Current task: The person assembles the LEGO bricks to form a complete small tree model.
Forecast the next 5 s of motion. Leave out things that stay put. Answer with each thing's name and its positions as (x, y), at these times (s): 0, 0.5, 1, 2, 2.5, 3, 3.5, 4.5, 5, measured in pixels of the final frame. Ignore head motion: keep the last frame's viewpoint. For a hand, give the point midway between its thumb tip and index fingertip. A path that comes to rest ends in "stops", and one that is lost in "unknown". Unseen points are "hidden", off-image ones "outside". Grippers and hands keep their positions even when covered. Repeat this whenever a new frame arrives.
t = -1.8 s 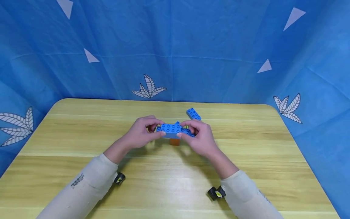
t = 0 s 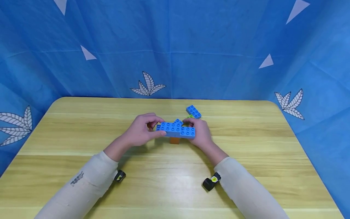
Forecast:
small square blue brick: (179, 122) (183, 121) (189, 119) (188, 128) stops
right hand: (185, 125) (188, 122) (191, 119) (191, 130) (189, 131) (188, 133) (186, 129) (185, 129) (198, 115)

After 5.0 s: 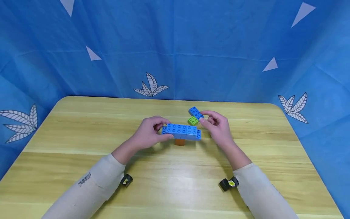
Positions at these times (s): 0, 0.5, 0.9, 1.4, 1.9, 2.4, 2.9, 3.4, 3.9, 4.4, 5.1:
long blue eight-stud brick: (196, 114) (196, 114) (196, 113) (197, 112) (194, 113) (185, 123) (182, 126) stops
small lime green brick: (192, 121) (192, 121) (189, 118) stops
left hand: (173, 130) (173, 131) (173, 131) (173, 130) (174, 130) (173, 130) (175, 127) (176, 124) (177, 125) (177, 127) (177, 128)
right hand: (201, 117) (201, 117) (198, 116) (200, 114) (199, 117) (191, 125) (186, 127) (186, 128) (185, 128) (185, 127) (195, 115)

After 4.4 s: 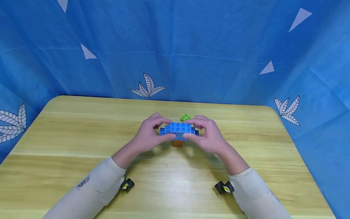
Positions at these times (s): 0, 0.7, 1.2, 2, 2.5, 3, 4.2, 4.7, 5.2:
small lime green brick: (185, 118) (185, 118) (186, 119) (187, 117) (191, 112) (185, 122) (183, 124) stops
left hand: (175, 129) (175, 130) (176, 130) (177, 129) (177, 129) (177, 129) (177, 129) (171, 130) (165, 133)
right hand: (184, 129) (193, 117) (188, 118) (188, 117) (190, 113) (185, 123) (182, 126) (195, 130) (199, 135)

